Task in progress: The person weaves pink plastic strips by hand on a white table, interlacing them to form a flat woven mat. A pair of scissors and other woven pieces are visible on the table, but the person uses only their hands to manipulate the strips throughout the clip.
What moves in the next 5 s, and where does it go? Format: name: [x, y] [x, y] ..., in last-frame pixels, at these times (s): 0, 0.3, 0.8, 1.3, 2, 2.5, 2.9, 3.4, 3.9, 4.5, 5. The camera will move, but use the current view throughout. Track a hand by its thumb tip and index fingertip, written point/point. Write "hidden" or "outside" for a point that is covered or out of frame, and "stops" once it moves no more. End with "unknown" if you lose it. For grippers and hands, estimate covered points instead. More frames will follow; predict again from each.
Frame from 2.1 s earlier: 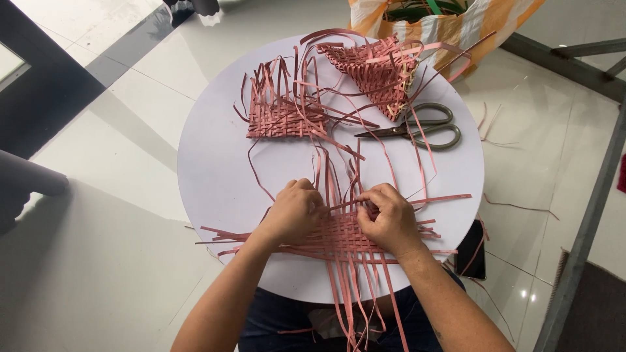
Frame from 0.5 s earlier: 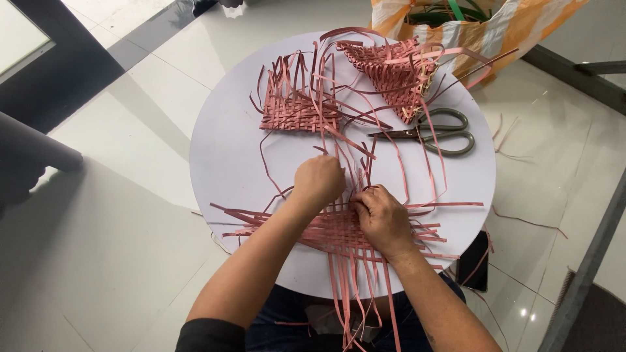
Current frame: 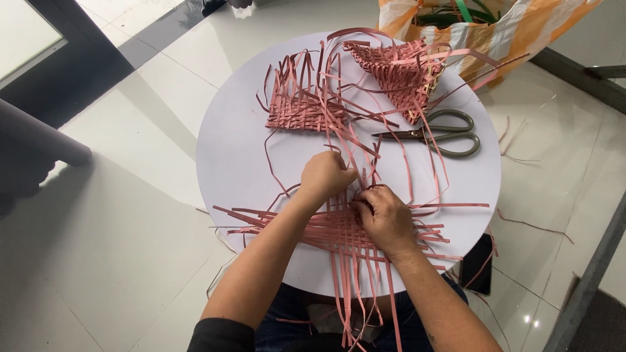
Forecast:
left hand: [348, 174]/[341, 174] [339, 193]/[342, 176] [322, 202]/[338, 200] [328, 198]/[343, 198] [332, 195]/[332, 196] [322, 195]/[320, 199] [316, 200]/[313, 205] [323, 208]/[319, 210] [333, 191]/[331, 189] [323, 208]/[327, 203] [322, 207]/[333, 197]
right hand: [356, 204]/[358, 200] [354, 202]/[357, 199] [356, 196]/[359, 197] [355, 196]/[359, 197] [355, 199]/[357, 195] [357, 201]/[359, 192] [345, 212]/[337, 201] [336, 205]/[335, 202] [340, 204]/[340, 200] stops

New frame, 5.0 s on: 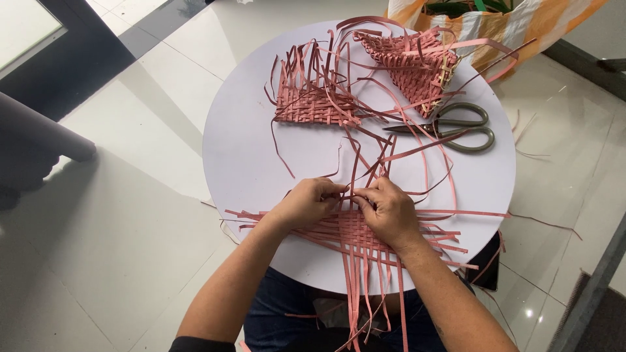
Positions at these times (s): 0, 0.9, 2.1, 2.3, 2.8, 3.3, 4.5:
left hand: [336, 201]/[347, 191] [334, 206]/[343, 200] [338, 200]/[347, 196] [337, 199]/[345, 199] [334, 211]/[342, 207] [335, 207]/[342, 207] [336, 210]/[341, 199]
right hand: [355, 196]/[353, 193] [365, 228]/[389, 197] [394, 209]/[391, 205] [395, 206]/[392, 205] [389, 217]/[392, 210] [362, 230]/[379, 202] [362, 233]/[378, 202]

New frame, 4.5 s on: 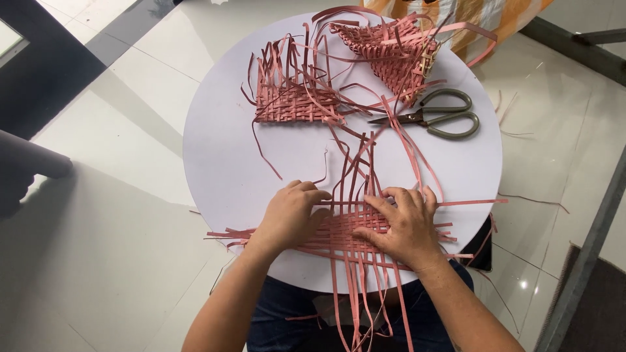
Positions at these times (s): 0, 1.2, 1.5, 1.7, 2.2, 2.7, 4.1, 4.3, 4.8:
flat pink woven mat in progress: [352, 232] [353, 234] [352, 234] [353, 234] [357, 231] [360, 226] [357, 252] [357, 252] [366, 230]
left hand: [325, 212]/[329, 200] [295, 213]/[295, 219] [290, 215]/[289, 221] [280, 213]/[281, 217] [328, 240]/[343, 222] [345, 224]/[343, 207] [279, 333]/[283, 323] [314, 315]/[323, 314] [357, 224]/[357, 209]
right hand: [353, 232]/[367, 199] [355, 228]/[372, 199] [356, 228]/[371, 198] [358, 225]/[377, 199] [355, 233]/[373, 202] [356, 228]/[368, 203] [450, 239]/[460, 232] [447, 238]/[453, 231] [369, 223]/[378, 199]

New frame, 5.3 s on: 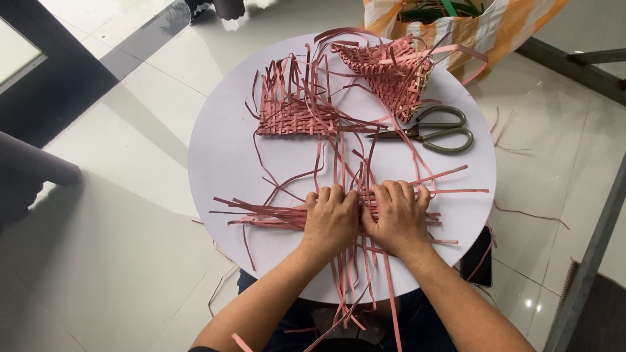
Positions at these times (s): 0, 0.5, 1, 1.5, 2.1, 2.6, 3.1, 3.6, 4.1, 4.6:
flat pink woven mat in progress: [360, 213] [359, 213] [351, 214] [339, 217] stops
left hand: [354, 209]/[352, 202] [352, 210]/[350, 207] [346, 208]/[349, 199] [322, 218]/[318, 209] [314, 224]/[316, 203] [322, 227]/[320, 201] [332, 228]/[324, 202] [334, 218]/[324, 208] [349, 248]/[329, 240] [352, 247]/[327, 238]
right hand: [362, 209]/[373, 191] [362, 208]/[372, 197] [359, 212]/[358, 197] [353, 213]/[357, 197] [351, 214]/[357, 199] [351, 214]/[356, 199] [349, 216]/[356, 200] [348, 216]/[355, 200] [349, 216]/[354, 202] [336, 206]/[328, 203]

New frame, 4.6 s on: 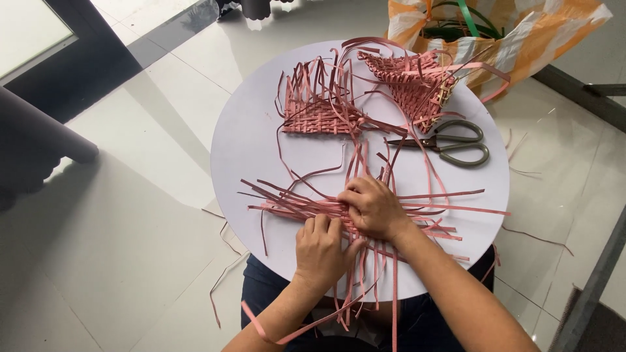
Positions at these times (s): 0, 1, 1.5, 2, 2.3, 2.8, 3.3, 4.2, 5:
flat pink woven mat in progress: [352, 217] [352, 220] [352, 218] [353, 220] [359, 215] [374, 223] [380, 223] [383, 222] [385, 223]
left hand: [361, 244]/[338, 233] [361, 240]/[335, 239] [359, 241]/[340, 239] [358, 239]/[344, 240] [358, 240]/[344, 245] [368, 223]/[375, 206] [378, 227]/[380, 210] [384, 224]/[386, 201] [385, 225]/[388, 199]
right hand: [349, 204]/[341, 200] [357, 207]/[348, 201] [359, 205]/[350, 200] [359, 204]/[353, 203] [362, 225]/[368, 195] [381, 238]/[375, 214] [402, 193]/[401, 193] [401, 198]/[401, 197] [403, 201]/[401, 201]

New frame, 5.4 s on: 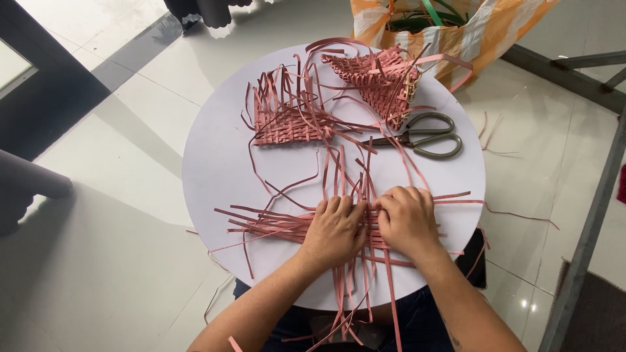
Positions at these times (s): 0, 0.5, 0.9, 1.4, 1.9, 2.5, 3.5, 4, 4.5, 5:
flat pink woven mat in progress: [367, 225] [364, 224] [364, 225] [364, 224] [364, 226] [364, 228] [363, 230] [362, 228] [354, 232] [354, 232]
loose pink plastic strip: [402, 156] [402, 156] [402, 156] [402, 156] [402, 156] [402, 156] [426, 179] [518, 231] [474, 225] [396, 227]
left hand: [365, 232]/[361, 209] [363, 232]/[354, 215] [363, 233]/[353, 217] [361, 233]/[352, 218] [360, 233]/[357, 215] [361, 231]/[361, 214] [362, 232]/[365, 212] [360, 226]/[365, 206] [378, 294]/[382, 282] [364, 268]/[367, 266]
right hand: [382, 211]/[377, 208] [379, 219]/[373, 210] [378, 218]/[374, 215] [376, 218]/[371, 207] [396, 205]/[394, 200] [388, 205]/[386, 208] [430, 167]/[429, 162] [500, 249]/[499, 245] [425, 280]/[425, 276] [394, 318]/[393, 283]

